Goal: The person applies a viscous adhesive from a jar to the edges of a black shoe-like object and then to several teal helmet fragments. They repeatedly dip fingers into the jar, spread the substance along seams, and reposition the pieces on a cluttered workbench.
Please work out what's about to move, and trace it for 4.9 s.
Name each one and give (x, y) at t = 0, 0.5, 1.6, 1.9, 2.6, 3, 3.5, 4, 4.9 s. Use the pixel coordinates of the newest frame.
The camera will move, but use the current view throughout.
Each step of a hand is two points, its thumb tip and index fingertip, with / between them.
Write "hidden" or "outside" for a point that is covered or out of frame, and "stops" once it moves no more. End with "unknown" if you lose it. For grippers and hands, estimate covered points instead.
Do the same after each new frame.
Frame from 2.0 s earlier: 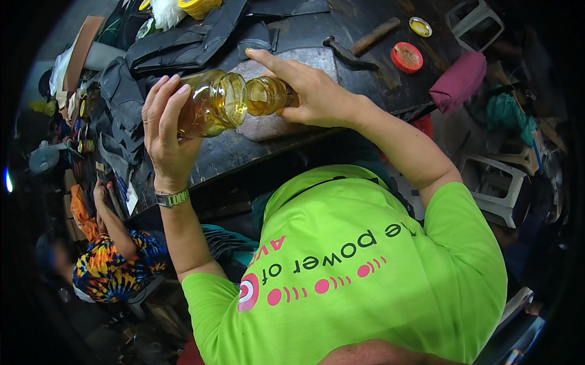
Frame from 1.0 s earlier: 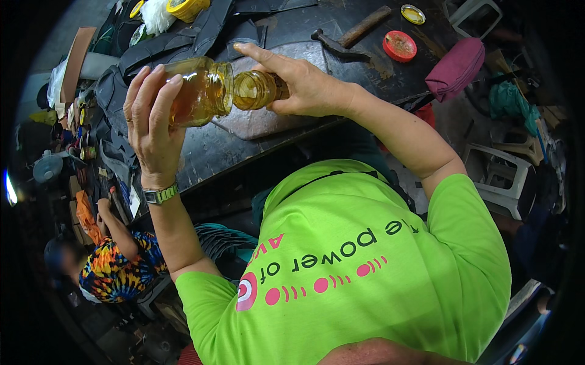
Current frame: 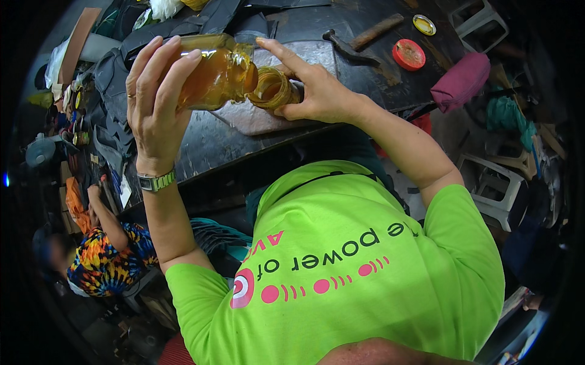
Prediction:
large glass jar of adhesive: (207, 73) (210, 79) (218, 74) (221, 71) (265, 19) outside outside outside outside
small glass jar with yellow label: (276, 89) (280, 88) (287, 87) (289, 84) (320, 29) (334, 10) (347, 13) stops
left hand: (193, 80)/(198, 54) (195, 83)/(202, 62) (205, 78)/(210, 59) (207, 75)/(213, 54) (262, 34)/outside (286, 13)/outside (301, 7)/outside outside (305, 1)/outside
right hand: (280, 111)/(260, 41) (285, 104)/(262, 34) (292, 100)/(268, 34) (294, 97)/(271, 31) (322, 51)/outside (340, 30)/outside (358, 27)/outside outside (352, 22)/(353, 8)

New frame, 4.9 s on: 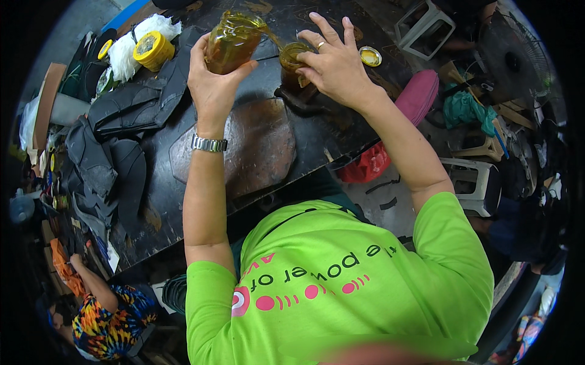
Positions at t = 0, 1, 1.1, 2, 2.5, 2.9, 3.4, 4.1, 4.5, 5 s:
large glass jar of adhesive: (232, 43) (245, 39) (247, 39) (167, 125) (199, 83) (224, 91) (251, 142) (247, 228) (240, 202) (217, 219)
red jar lid: (354, 97) (354, 97) (354, 97) (354, 97) (354, 97) (354, 97) (346, 93) (279, 142) (228, 185) (204, 202)
left hand: (254, 61)/(214, 36) (263, 59)/(224, 27) (264, 59)/(226, 26) (193, 133)/(160, 118) (228, 101)/(179, 70) (249, 110)/(209, 78) (272, 162)/(245, 125) (242, 240)/(254, 186) (270, 209)/(230, 169) (243, 231)/(217, 185)
right hand: (300, 72)/(300, 57) (304, 32)/(302, 16) (304, 27)/(297, 15) (312, 68)/(309, 52) (308, 48)/outside (338, 61)/(336, 18) (332, 100)/(354, 52) (220, 212)/(179, 199) (233, 186)/(190, 170) (208, 206)/(156, 183)

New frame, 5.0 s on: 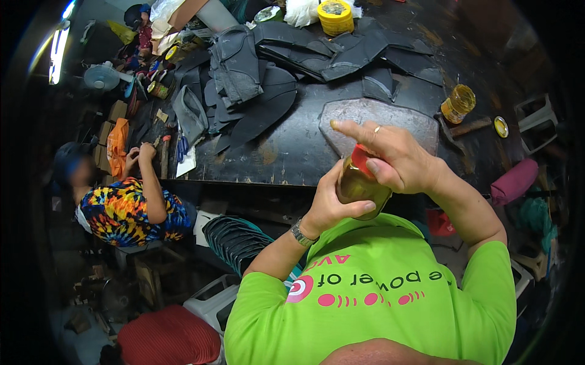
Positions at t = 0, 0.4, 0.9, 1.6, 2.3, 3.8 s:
large glass jar of adhesive: (364, 182) (154, 81) (153, 85) (163, 90) hidden hidden
red jar lid: (365, 162) (130, 77) (142, 78) (157, 88) (165, 69) (165, 69)
left hand: (375, 205)/(367, 157) (151, 81)/(145, 76) (158, 77)/(144, 83) (168, 89)/(159, 96) (150, 84)/(147, 83) (267, 60)/(264, 54)
right hand: (370, 166)/(337, 118) (366, 129)/(373, 81) (387, 151)/(399, 113) (376, 171)/(388, 133) (358, 164)/(367, 137) (351, 130)/(359, 88)

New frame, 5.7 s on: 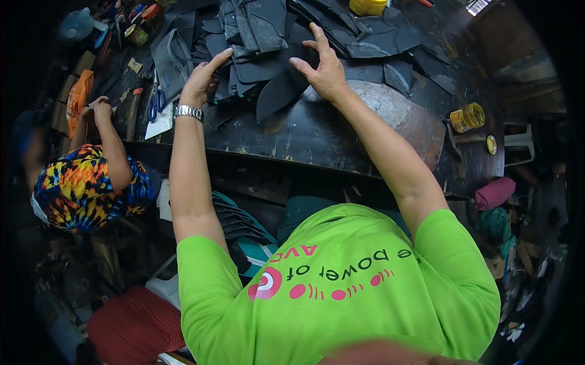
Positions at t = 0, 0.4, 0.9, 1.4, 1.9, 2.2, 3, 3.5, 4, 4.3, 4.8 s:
small glass jar with yellow label: (467, 118) (467, 118) (467, 118) (467, 118) (467, 118) (467, 118) (467, 118) (467, 118) (467, 118) (467, 118) (466, 133)
stack of black and teal shoe uppers: (267, 73) (257, 76) (260, 85) (255, 97) (243, 123) (264, 129) (372, 123) (365, 107) stops
teal shoe upper with white seams: hidden hidden hidden hidden hidden hidden (380, 122) (400, 103) (424, 158) (424, 187) (415, 181)
left hand: (227, 52)/(221, 67) (216, 65)/(211, 75) (208, 77)/(207, 75) (206, 129)/(219, 102) (242, 162)/(231, 145) (256, 155)/(246, 141) (393, 122)/(377, 70) (388, 95)/(374, 75) (420, 139)/(419, 116) (421, 164)/(421, 152) (412, 169)/(410, 159)
right hand: (291, 63)/(312, 23) (273, 71)/(283, 24) (279, 61)/(291, 17) (281, 77)/(301, 30) (261, 123)/(272, 65) (300, 128)/(306, 71) (436, 122)/(433, 107) (437, 123)/(469, 110) (472, 131)/(484, 102) (483, 116)/(498, 94) (452, 143)/(487, 126)

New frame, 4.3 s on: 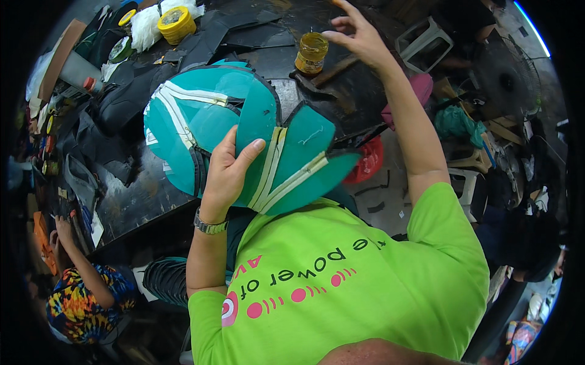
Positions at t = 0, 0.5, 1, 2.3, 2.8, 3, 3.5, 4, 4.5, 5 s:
small glass jar with yellow label: (312, 53) (319, 68) (313, 71) stops
teal shoe upper with white seams: (285, 157) (282, 155) (288, 165) (295, 184) (296, 187) (294, 186) (288, 194) (257, 145) (229, 120) (235, 129)
left hand: (261, 140)/(261, 126) (267, 147)/(264, 139) (271, 158)/(269, 148) (266, 153)/(259, 115) (263, 157)/(259, 119) (262, 159)/(259, 121) (262, 156)/(259, 120) (244, 198)/(264, 158) (234, 159)/(242, 144) (230, 168)/(241, 141)
right hand: (327, 38)/(333, 6) (318, 88)/(333, 44) (330, 113)/(325, 85) (299, 109)/(271, 101) (309, 130)/(285, 134) (307, 126)/(282, 128) (302, 154)/(283, 163) (307, 122)/(333, 62) (323, 109)/(321, 82) (324, 101)/(319, 87)

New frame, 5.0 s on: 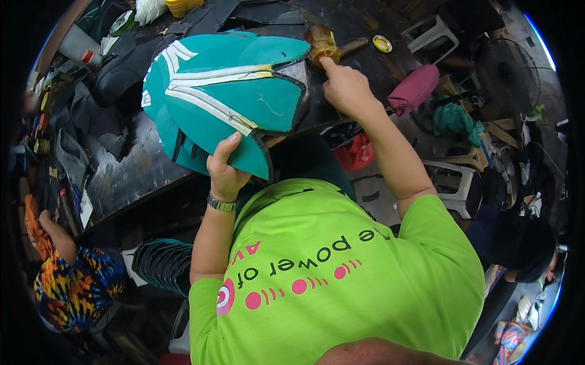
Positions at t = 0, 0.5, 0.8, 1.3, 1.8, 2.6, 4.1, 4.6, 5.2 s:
teal shoe upper with white seams: (238, 99) (245, 98) (248, 105) (247, 100) (228, 86) (233, 84) (242, 83) (241, 86) (241, 80)
left hand: (230, 138)/(242, 112) (236, 140)/(257, 109) (215, 138)/(238, 109) (216, 142)/(247, 109) (203, 134)/(220, 106) (260, 136)/(250, 106) (254, 123)/(254, 96) (256, 116)/(261, 94) (243, 104)/(257, 91)
right hand: (329, 80)/(325, 66) (309, 91)/(286, 79) (324, 100)/(297, 100) (312, 119)/(294, 94) (348, 115)/(338, 91) (334, 74)/(329, 62) (298, 107)/(274, 88) (293, 115)/(277, 94) (300, 132)/(276, 104)

